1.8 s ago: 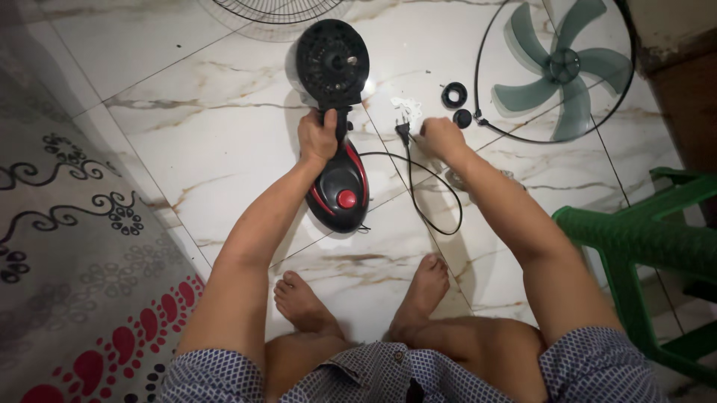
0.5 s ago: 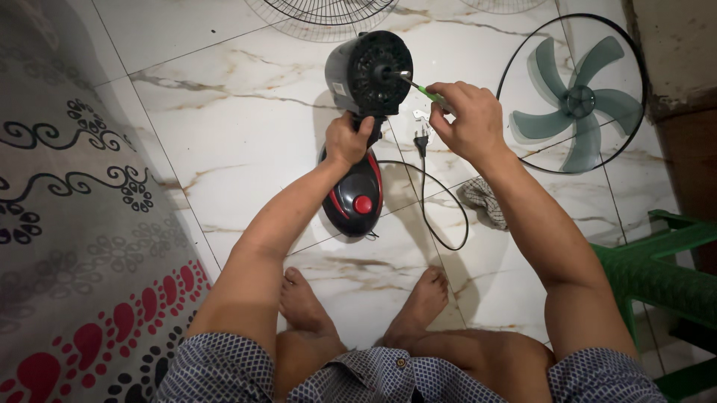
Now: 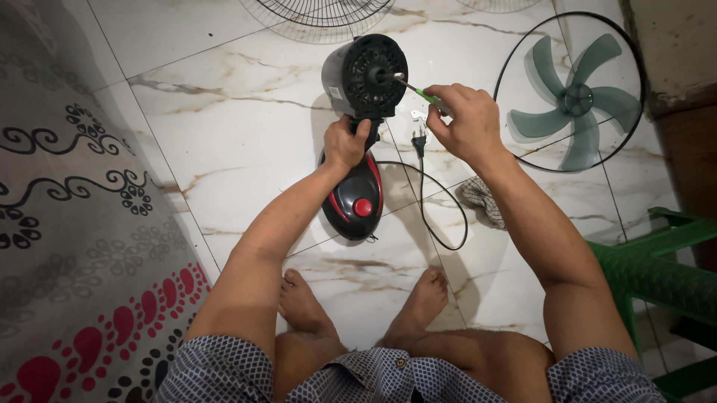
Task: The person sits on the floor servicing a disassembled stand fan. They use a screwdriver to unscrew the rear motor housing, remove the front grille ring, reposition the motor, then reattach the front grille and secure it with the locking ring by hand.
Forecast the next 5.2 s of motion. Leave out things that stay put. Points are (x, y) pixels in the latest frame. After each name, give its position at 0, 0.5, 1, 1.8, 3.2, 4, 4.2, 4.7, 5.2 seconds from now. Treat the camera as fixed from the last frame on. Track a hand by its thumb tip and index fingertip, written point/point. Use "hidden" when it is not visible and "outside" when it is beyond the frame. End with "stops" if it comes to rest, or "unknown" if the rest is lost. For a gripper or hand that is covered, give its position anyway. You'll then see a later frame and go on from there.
black and red fan body with motor: (360, 134) (356, 140) (367, 130) (368, 125) (360, 121) (348, 114) stops
green-handled screwdriver: (427, 96) (421, 102) (433, 72) (431, 59) (424, 60) (410, 46) (414, 46) (418, 48) (409, 47)
left hand: (370, 119)/(360, 119) (365, 125)/(354, 127) (377, 113)/(365, 116) (380, 109)/(368, 110) (374, 106)/(358, 111) (363, 96)/(350, 99) stops
right hand: (433, 109)/(427, 96) (426, 112)/(421, 101) (439, 80)/(430, 69) (439, 61)/(438, 55) (429, 59)/(437, 58) (416, 52)/(431, 47) (420, 37)/(424, 59) (427, 57)/(434, 48) (420, 50)/(426, 49)

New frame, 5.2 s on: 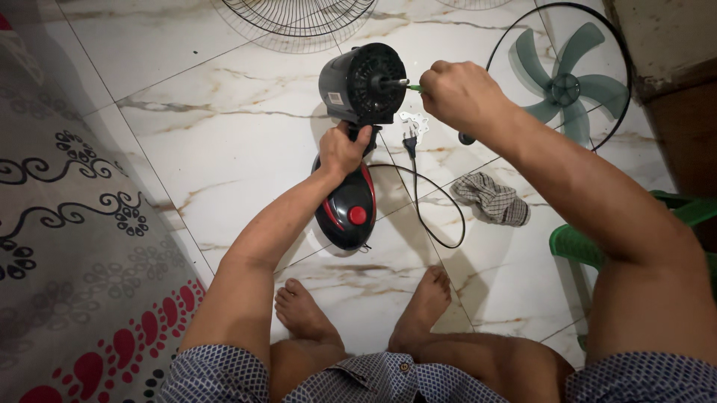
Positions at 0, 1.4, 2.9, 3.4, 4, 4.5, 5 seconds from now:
black and red fan body with motor: (355, 142) (350, 138) (344, 134) (333, 125) (335, 130) stops
green-handled screwdriver: (418, 88) (410, 79) (411, 68) (390, 55) (437, 77) (372, 127) (369, 132)
left hand: (370, 128)/(356, 126) (364, 124)/(351, 123) (356, 117)/(343, 117) (347, 107)/(335, 109) (349, 112)/(336, 115) (348, 113)/(339, 115) (345, 120)/(332, 118)
right hand: (429, 92)/(434, 90) (419, 81)/(432, 84) (420, 75)/(423, 68) (399, 59)/(409, 62) (405, 102)/(425, 97) (340, 154)/(348, 132) (337, 153)/(352, 137)

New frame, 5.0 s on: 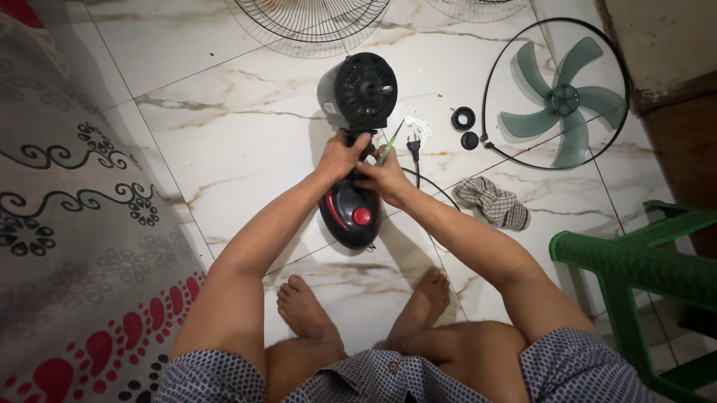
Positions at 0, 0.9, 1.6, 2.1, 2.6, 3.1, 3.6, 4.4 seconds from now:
green-handled screwdriver: (389, 146) (389, 144) (419, 123) (414, 103) (415, 104) (412, 96) (420, 100) (402, 99)
left hand: (369, 134)/(355, 132) (378, 149)/(356, 136) (367, 145)/(347, 136) (371, 146)/(352, 135) (374, 145)/(355, 137) (378, 148)/(358, 136) (381, 152)/(360, 139) (352, 136)/(352, 147)
right hand: (360, 164)/(373, 150) (358, 168)/(369, 153) (425, 131)/(425, 121) (418, 111)/(415, 103) (419, 111)/(418, 105) (426, 100)/(422, 96) (417, 109)/(427, 105) (415, 111)/(412, 107)

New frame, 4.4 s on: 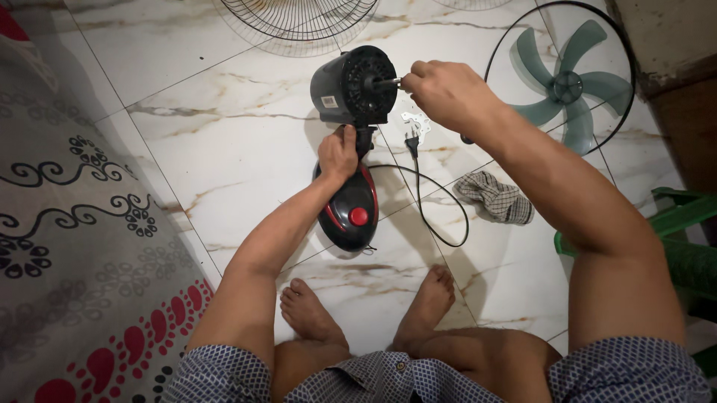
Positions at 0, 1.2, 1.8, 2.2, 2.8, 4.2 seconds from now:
black and red fan body with motor: (353, 143) (352, 140) (353, 142) (350, 136) (344, 142) (348, 174)
green-handled screwdriver: (401, 82) (412, 78) (402, 82) (406, 124) (415, 169) (433, 190)
left hand: (351, 124)/(352, 136) (348, 120)/(352, 130) (352, 123)/(350, 131) (348, 117)/(346, 128) (336, 124)/(340, 130) (339, 171)/(353, 169)
right hand: (415, 93)/(412, 89) (374, 111)/(394, 76) (366, 118)/(391, 80) (407, 136)/(407, 137) (419, 174)/(421, 168) (435, 115)/(436, 115)

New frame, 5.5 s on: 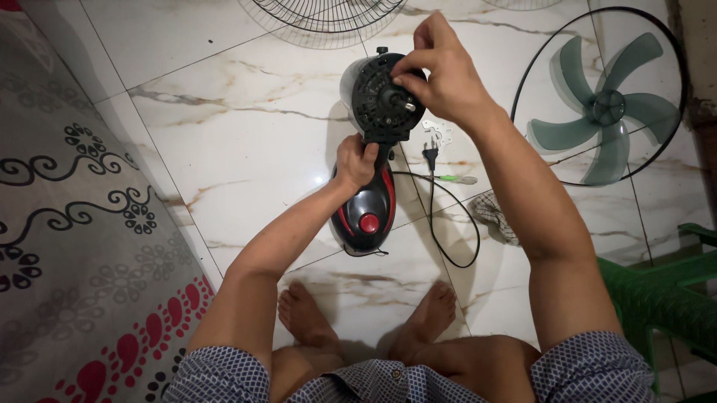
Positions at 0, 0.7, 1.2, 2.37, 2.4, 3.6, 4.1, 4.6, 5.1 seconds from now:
black and red fan body with motor: (374, 150) (375, 152) (374, 151) (377, 140) (375, 140) (379, 134) (382, 137) stops
green-handled screwdriver: (450, 178) (450, 178) (450, 178) (450, 178) (450, 178) (490, 124) (445, 85) (441, 82) (430, 77)
checkered cloth rag: (492, 216) (492, 216) (492, 216) (492, 216) (492, 216) (514, 207) (511, 215) stops
left hand: (378, 141)/(368, 144) (379, 143)/(371, 147) (380, 141)/(372, 142) (382, 124)/(375, 130) (381, 124)/(375, 131) (386, 117)/(379, 122) (391, 123)/(385, 124) (393, 123)/(387, 124) (399, 125)/(389, 125)
right hand: (400, 84)/(398, 71) (393, 78)/(382, 39) (392, 80)/(375, 55) (422, 68)/(414, 41) (426, 67)/(418, 45) (496, 130)/(497, 118) (461, 82)/(461, 77) (454, 79)/(456, 73) (463, 70)/(448, 64)

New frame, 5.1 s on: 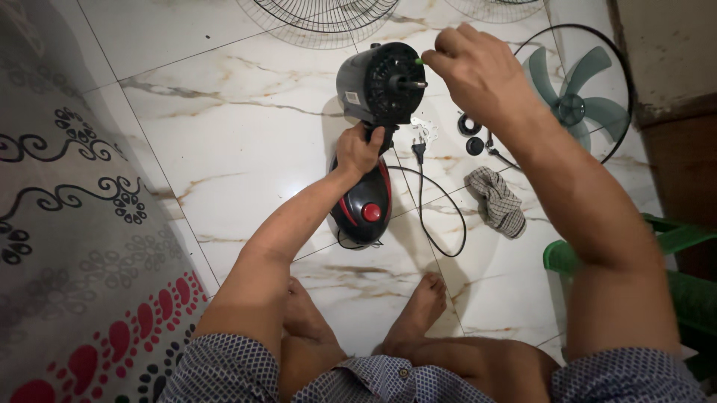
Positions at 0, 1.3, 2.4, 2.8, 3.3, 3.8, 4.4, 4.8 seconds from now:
black and red fan body with motor: (371, 140) (377, 146) (377, 147) (378, 147) (379, 147) (380, 149) (380, 155) (380, 155)
green-handled screwdriver: (421, 62) (436, 68) (437, 72) (444, 76) (436, 73) (444, 76) (440, 83) (437, 77)
left hand: (384, 126)/(373, 127) (395, 132)/(382, 132) (395, 135)/(381, 137) (397, 135)/(383, 136) (399, 136)/(383, 137) (402, 137)/(386, 138) (404, 145)/(389, 141) (404, 145)/(387, 144)
right hand: (446, 66)/(432, 60) (450, 67)/(460, 59) (453, 62)/(461, 80) (461, 91)/(467, 71) (445, 72)/(463, 68) (452, 85)/(448, 69) (465, 91)/(446, 84) (443, 75)/(438, 80)

